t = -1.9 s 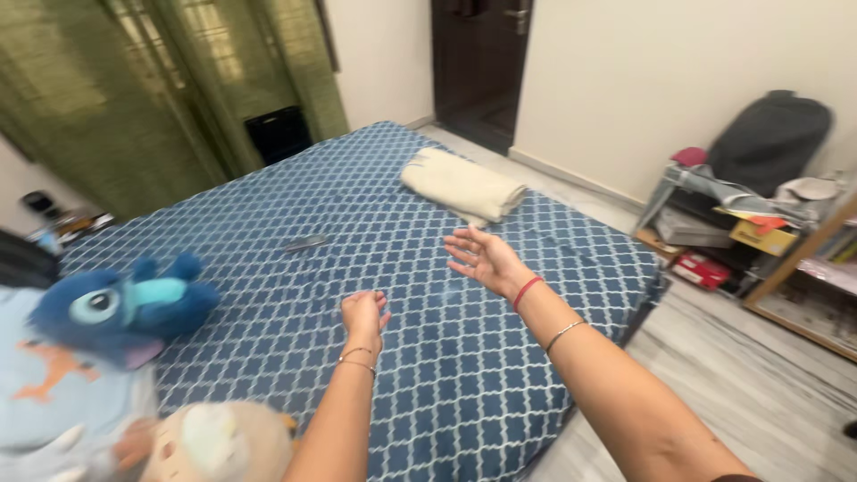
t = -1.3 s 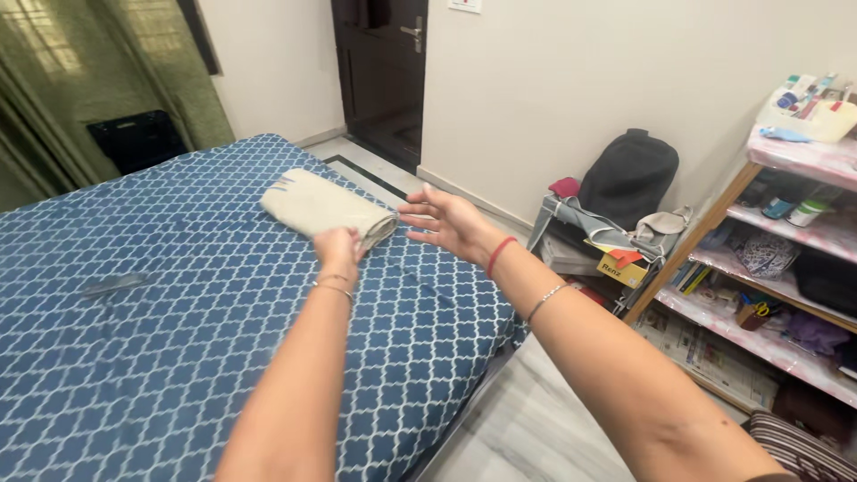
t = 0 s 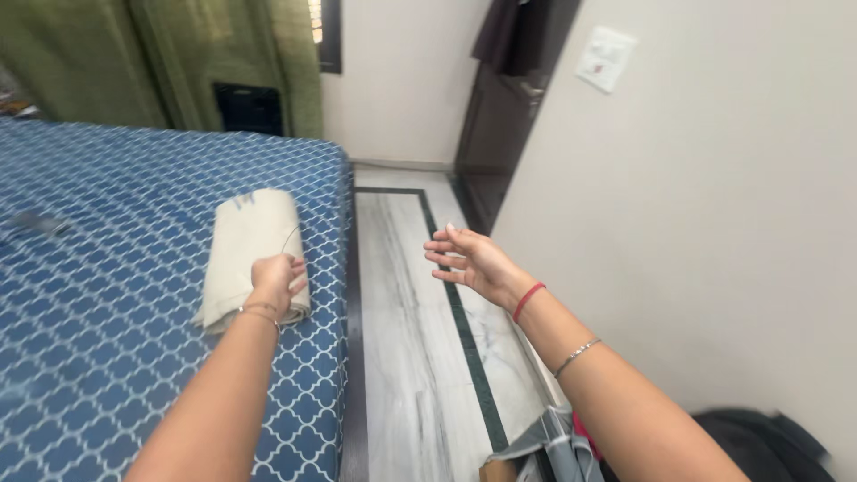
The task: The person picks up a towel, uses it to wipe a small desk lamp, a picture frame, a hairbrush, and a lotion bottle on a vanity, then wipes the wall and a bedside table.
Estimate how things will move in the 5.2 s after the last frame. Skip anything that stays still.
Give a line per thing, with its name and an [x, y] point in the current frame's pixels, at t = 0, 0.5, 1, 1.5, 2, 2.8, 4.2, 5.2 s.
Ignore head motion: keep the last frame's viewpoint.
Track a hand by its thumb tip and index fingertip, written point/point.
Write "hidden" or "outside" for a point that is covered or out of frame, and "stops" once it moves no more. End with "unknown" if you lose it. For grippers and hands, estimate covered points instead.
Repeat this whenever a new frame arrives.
folded cream blanket: [252, 254] [252, 254] [252, 254] [265, 246] [256, 255] [236, 210] [284, 223] hidden
left hand: [291, 260]/[298, 258] [252, 206]/[253, 205] [225, 210]/[224, 210] [218, 228]/[214, 230] [201, 258]/[195, 259] [281, 282]/[255, 289] [212, 268]/[203, 273] unknown
right hand: [451, 226]/[436, 238] [380, 163]/[373, 162] [303, 168]/[291, 164] [314, 223]/[273, 232] [286, 247]/[272, 247] [233, 186]/[221, 184] [288, 216]/[269, 220] [378, 442]/outside

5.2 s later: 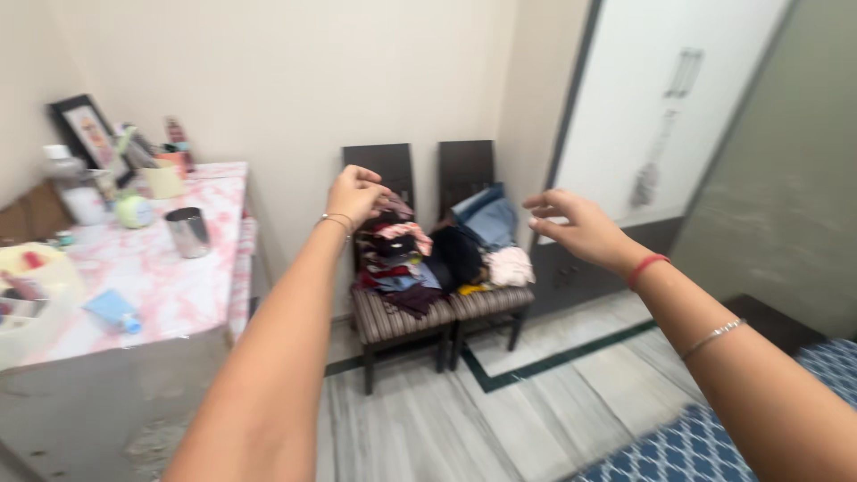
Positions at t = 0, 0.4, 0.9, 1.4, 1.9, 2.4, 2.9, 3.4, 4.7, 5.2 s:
steel tumbler: [189, 232] [189, 232] [189, 232] [180, 224] [143, 193] [111, 197] [123, 234] [128, 341] outside outside
left hand: [382, 189]/[377, 179] [236, 176]/[226, 170] [215, 228]/[170, 218] [185, 216]/[162, 212] [147, 191]/[116, 175] [125, 190]/[66, 178] [138, 217]/[61, 217] [151, 309]/[39, 339] outside outside
right hand: [533, 222]/[524, 208] [336, 179]/[333, 168] [249, 200]/[214, 170] [209, 204]/[156, 180] [164, 191]/[112, 174] [136, 195]/[59, 175] [157, 220]/[55, 214] [172, 315]/[23, 345] outside outside

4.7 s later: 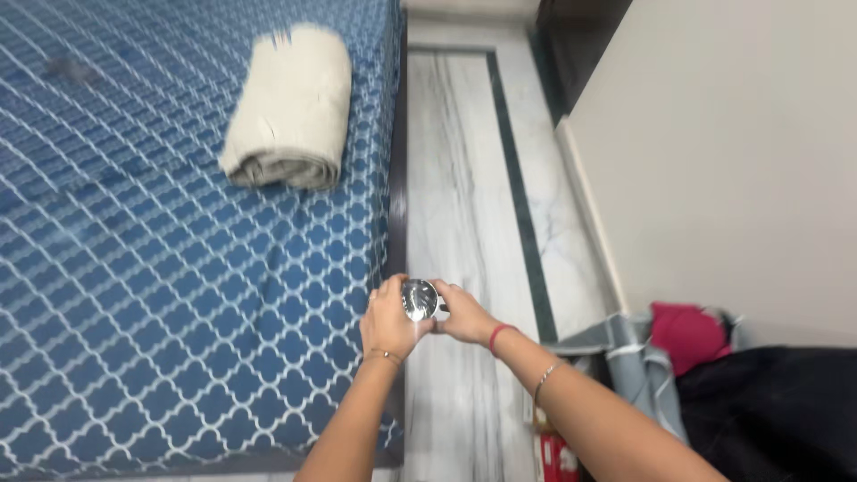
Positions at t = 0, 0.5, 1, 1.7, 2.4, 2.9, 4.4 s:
steel tumbler: [420, 301] [401, 332] [392, 327] [392, 324] hidden hidden hidden
left hand: [429, 322]/[405, 278] [404, 341]/[389, 314] [390, 336]/[381, 315] [393, 338]/[379, 309] [595, 217]/[595, 167] unknown
right hand: [426, 328]/[420, 284] [412, 334]/[405, 321] [397, 332]/[393, 320] [393, 332]/[398, 318] [639, 217]/[621, 204] unknown

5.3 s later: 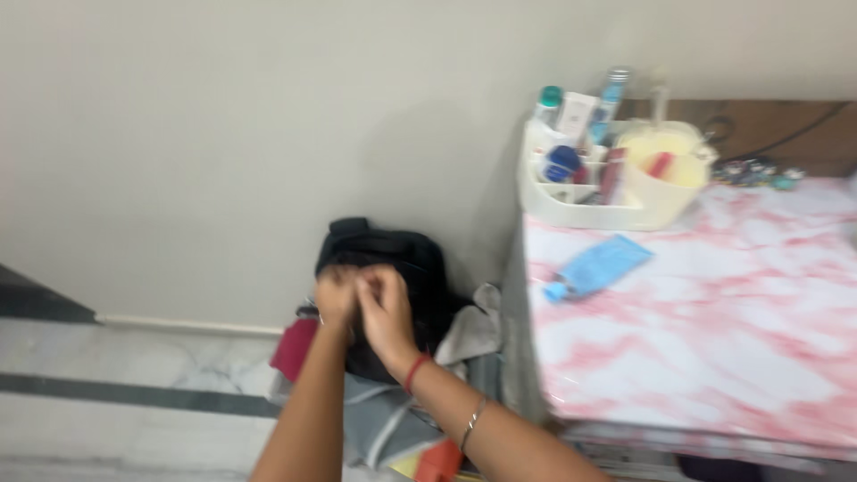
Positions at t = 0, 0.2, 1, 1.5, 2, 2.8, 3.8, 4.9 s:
grey striped towel: [471, 328] [471, 328] [475, 327] [416, 299] [576, 136] outside outside outside
left hand: [354, 267]/[349, 267] [380, 327]/[381, 326] [411, 332]/[416, 330] [411, 243]/[427, 255] [518, 21]/[524, 69] outside outside outside
right hand: [362, 285]/[367, 279] [407, 326]/[419, 318] [450, 350]/[458, 345] [408, 258]/[404, 235] [730, 59]/[761, 5] outside outside outside

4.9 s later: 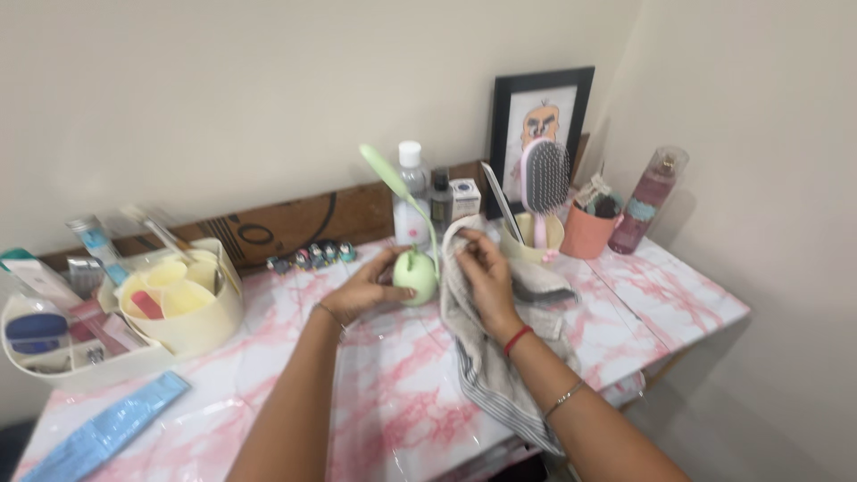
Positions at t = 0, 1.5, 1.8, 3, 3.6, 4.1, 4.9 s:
small green desk lamp: [415, 276] [403, 256] [397, 289] [400, 297] [404, 299] [393, 303] [403, 300]
left hand: [414, 295]/[412, 251] [424, 248]/[405, 244] [388, 252]/[389, 250] [398, 253]/[407, 260] [403, 259]/[409, 265] [399, 265]/[405, 266] [396, 268]/[398, 264]
right hand: [464, 255]/[459, 241] [428, 298]/[423, 282] [454, 274]/[450, 266] [427, 294]/[423, 282] [429, 281]/[433, 279] [414, 293]/[409, 277] [452, 272]/[446, 268]

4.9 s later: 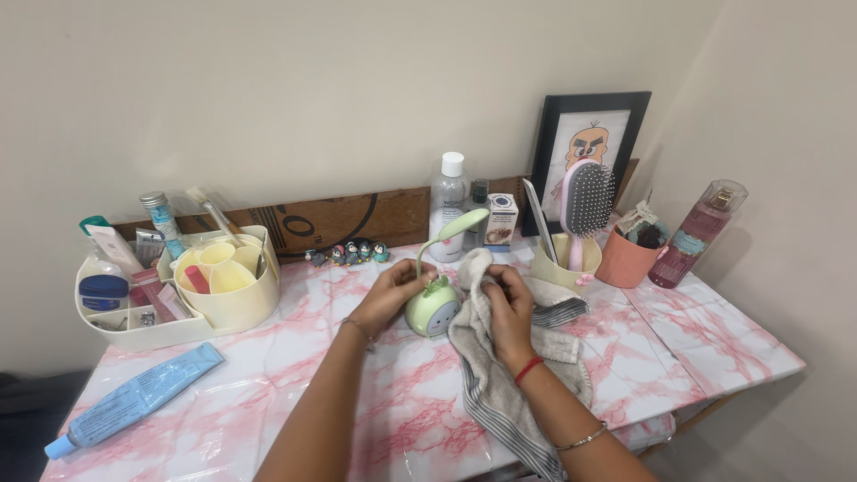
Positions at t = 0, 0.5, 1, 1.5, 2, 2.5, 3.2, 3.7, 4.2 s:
grey striped towel: [516, 361] [518, 367] [518, 364] [505, 357] [454, 332] [467, 361] [591, 355] [612, 316] [612, 316]
small green desk lamp: [433, 307] [414, 303] [416, 295] [417, 294] [409, 288] [415, 286] [424, 289] stops
coral cup of hair clips: [629, 258] [629, 258] [629, 258] [629, 258] [629, 258] [629, 258] [629, 258] [629, 258] [640, 242]
left hand: [429, 275]/[431, 271] [411, 310]/[417, 260] [420, 267]/[413, 274] [431, 271]/[419, 273] [433, 284]/[415, 271] [437, 292]/[417, 273] [463, 275]/[420, 250] [654, 255]/[643, 248] [671, 263]/[658, 193]
right hand: [485, 285]/[478, 280] [460, 294]/[460, 289] [449, 311]/[443, 303] [452, 287]/[448, 282] [412, 239]/[417, 219] [439, 274]/[448, 265] [699, 294]/[692, 290] [666, 244]/[688, 237] [688, 223]/[720, 200]

